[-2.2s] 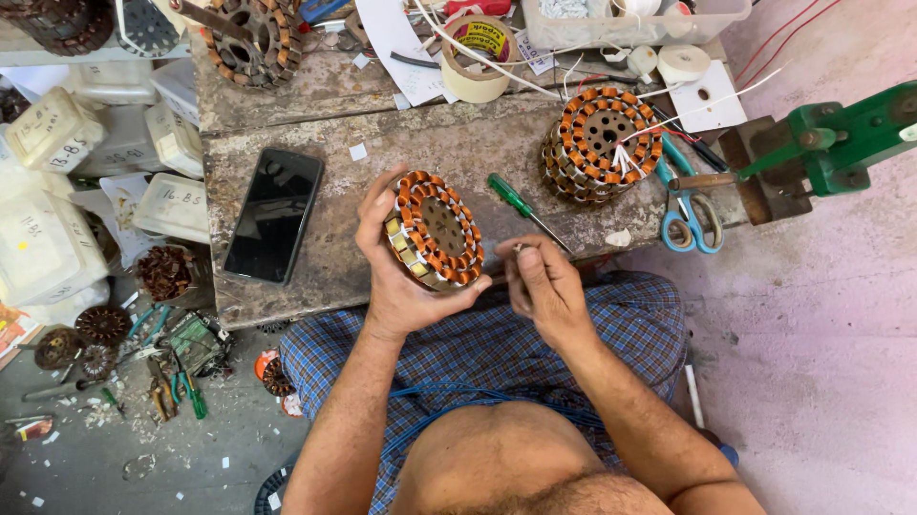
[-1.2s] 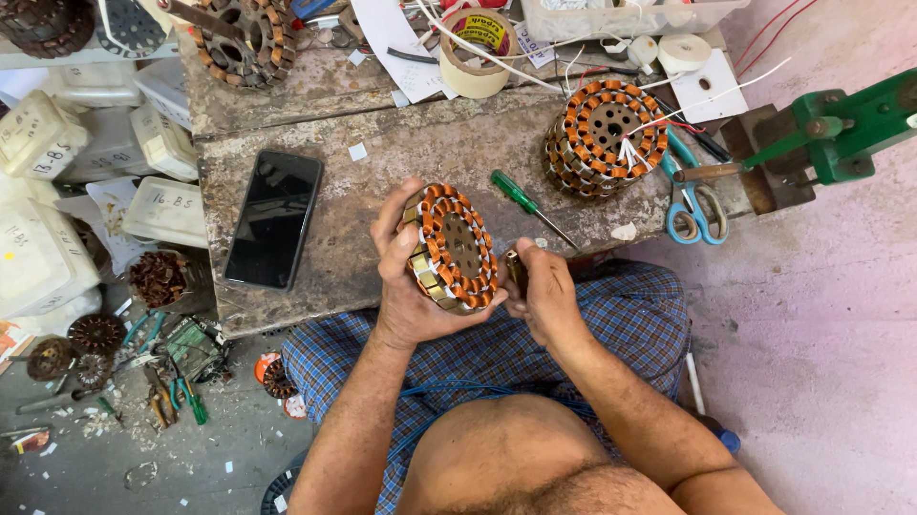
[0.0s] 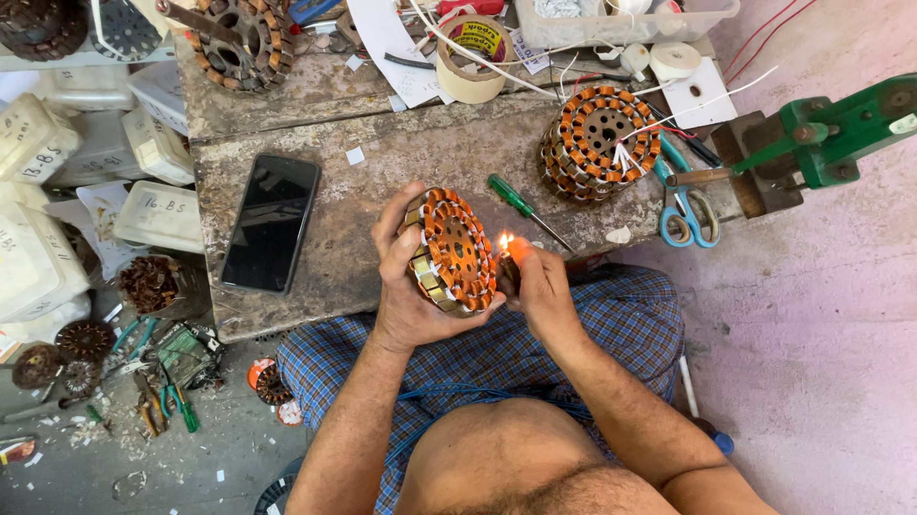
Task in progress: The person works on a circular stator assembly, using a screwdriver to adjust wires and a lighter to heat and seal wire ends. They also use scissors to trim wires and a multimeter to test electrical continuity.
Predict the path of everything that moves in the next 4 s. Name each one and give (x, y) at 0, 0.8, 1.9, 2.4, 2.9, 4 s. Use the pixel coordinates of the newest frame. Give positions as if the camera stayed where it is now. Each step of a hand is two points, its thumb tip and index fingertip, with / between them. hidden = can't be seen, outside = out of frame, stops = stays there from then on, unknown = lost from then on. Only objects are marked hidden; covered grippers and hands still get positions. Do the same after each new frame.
copper-wound circular stator: (451, 250) (451, 250) (473, 263) stops
yellow lighter: (510, 270) (523, 263) (522, 238) (516, 238) stops
left hand: (504, 300)/(418, 232) (504, 298)/(414, 227) (502, 336)/(454, 200) stops
right hand: (524, 243)/(505, 281) (535, 236)/(508, 272) (528, 209)/(508, 247) (523, 209)/(505, 247) stops

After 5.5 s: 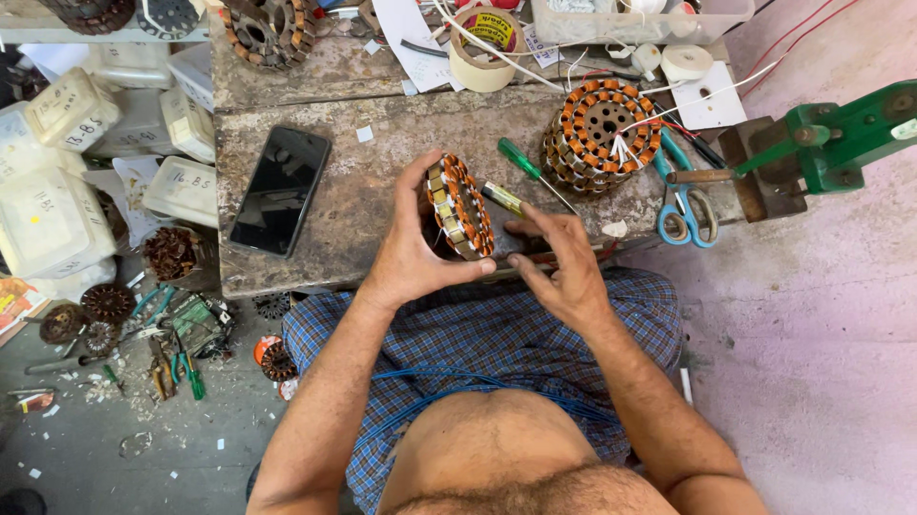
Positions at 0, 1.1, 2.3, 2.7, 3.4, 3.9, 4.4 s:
copper-wound circular stator: (458, 207) (421, 217) (421, 214) stops
left hand: (490, 267)/(432, 152) (462, 256)/(461, 233) (465, 254)/(464, 243) stops
right hand: (513, 262)/(524, 203) (480, 256)/(479, 240) (480, 241)/(485, 244) (474, 255)/(489, 234) (478, 252)/(488, 236) (491, 235)/(494, 250) (493, 233)/(491, 266)

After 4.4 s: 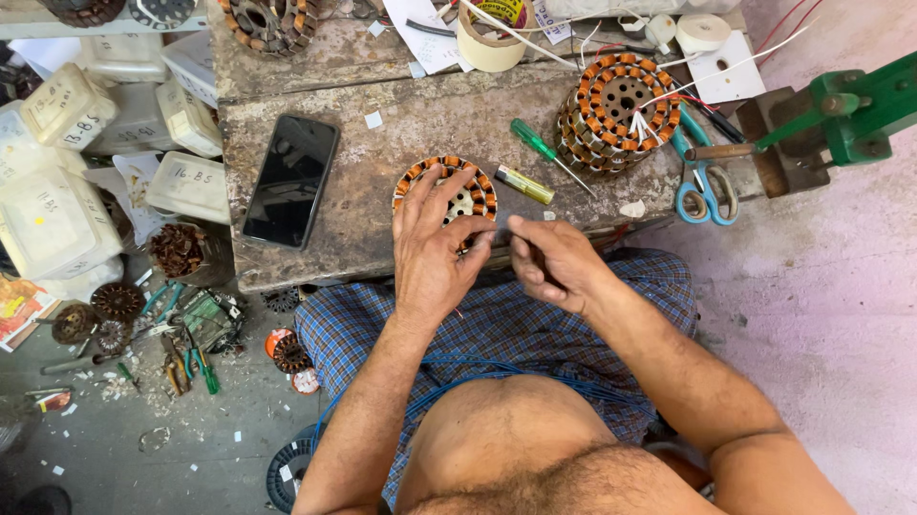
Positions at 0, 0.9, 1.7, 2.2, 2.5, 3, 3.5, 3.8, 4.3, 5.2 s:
right hand: (518, 223)/(516, 256) (507, 246)/(516, 234) (503, 237)/(508, 232) (509, 218)/(513, 245) (497, 238)/(503, 231) (503, 221)/(511, 252) (497, 235)/(506, 230) (499, 230)/(509, 229) (512, 229)/(518, 229) (517, 217)/(522, 247)

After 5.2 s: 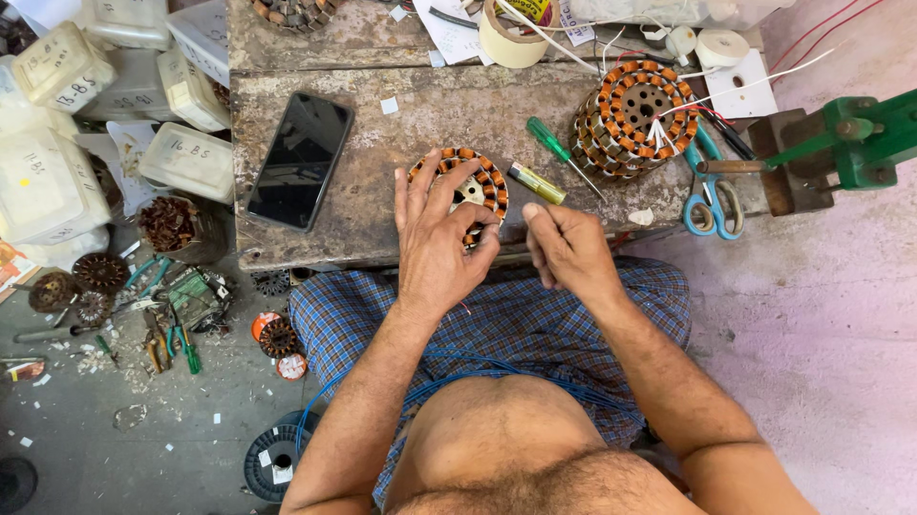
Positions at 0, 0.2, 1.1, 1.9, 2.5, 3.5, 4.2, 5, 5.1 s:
blue-handled scissors: (709, 197) (709, 197) (709, 197) (709, 197) (709, 197) (701, 204) (645, 301) (559, 294) (563, 291)
right hand: (528, 213)/(530, 244) (510, 239)/(519, 222) (513, 238)/(521, 224) (508, 237)/(514, 226) (544, 195)/(536, 221) (694, 217)/(713, 188) (623, 345)/(647, 278) (548, 346)/(558, 280) (552, 341)/(560, 279)

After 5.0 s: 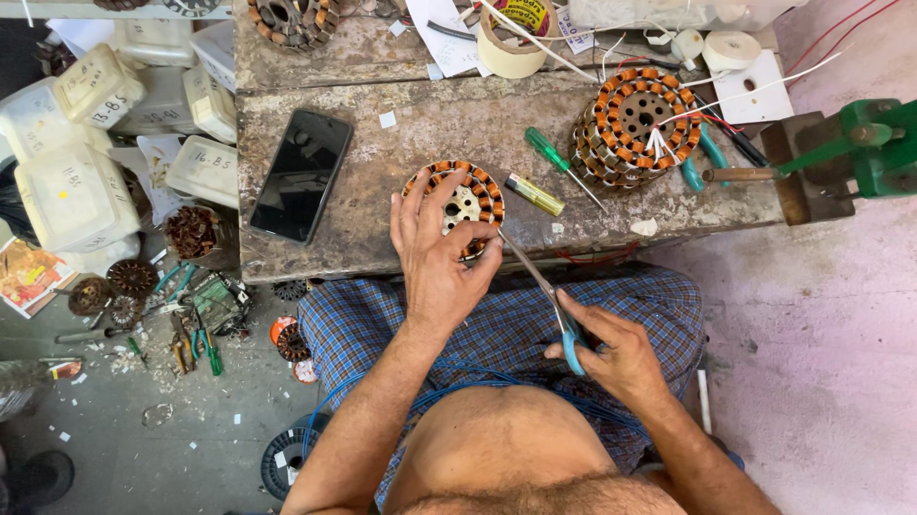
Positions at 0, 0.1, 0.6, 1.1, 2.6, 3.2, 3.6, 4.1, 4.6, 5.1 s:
blue-handled scissors: (556, 308) (559, 304) (750, 282) (732, 234) (712, 220) stops
left hand: (495, 244)/(491, 242) (498, 244)/(492, 241) (509, 259)/(443, 176) (490, 274)/(460, 166) (495, 255)/(487, 234) (483, 250)/(482, 240) (481, 252)/(479, 242) (483, 250)/(480, 243) (487, 246)/(482, 241) (488, 244)/(481, 239)
right hand: (549, 359)/(559, 291) (552, 354)/(561, 291) (730, 329)/(758, 270) (725, 258)/(727, 206) (510, 251)/(511, 232) (491, 251)/(493, 229) (501, 236)/(503, 258) (501, 258)/(508, 240) (524, 221)/(518, 253) (504, 258)/(511, 235)

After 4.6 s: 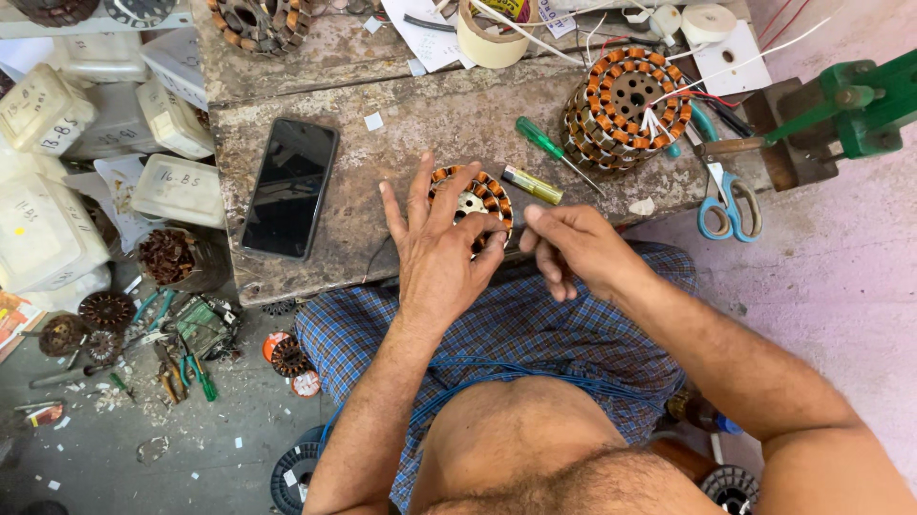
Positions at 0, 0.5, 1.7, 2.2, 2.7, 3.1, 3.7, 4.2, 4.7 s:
right hand: (533, 211)/(528, 244) (518, 249)/(524, 226) (516, 228)/(522, 235) (531, 244)/(518, 224) (528, 227)/(526, 248) (514, 243)/(522, 230) (519, 244)/(525, 229) (525, 235)/(525, 225) (516, 232)/(520, 248)

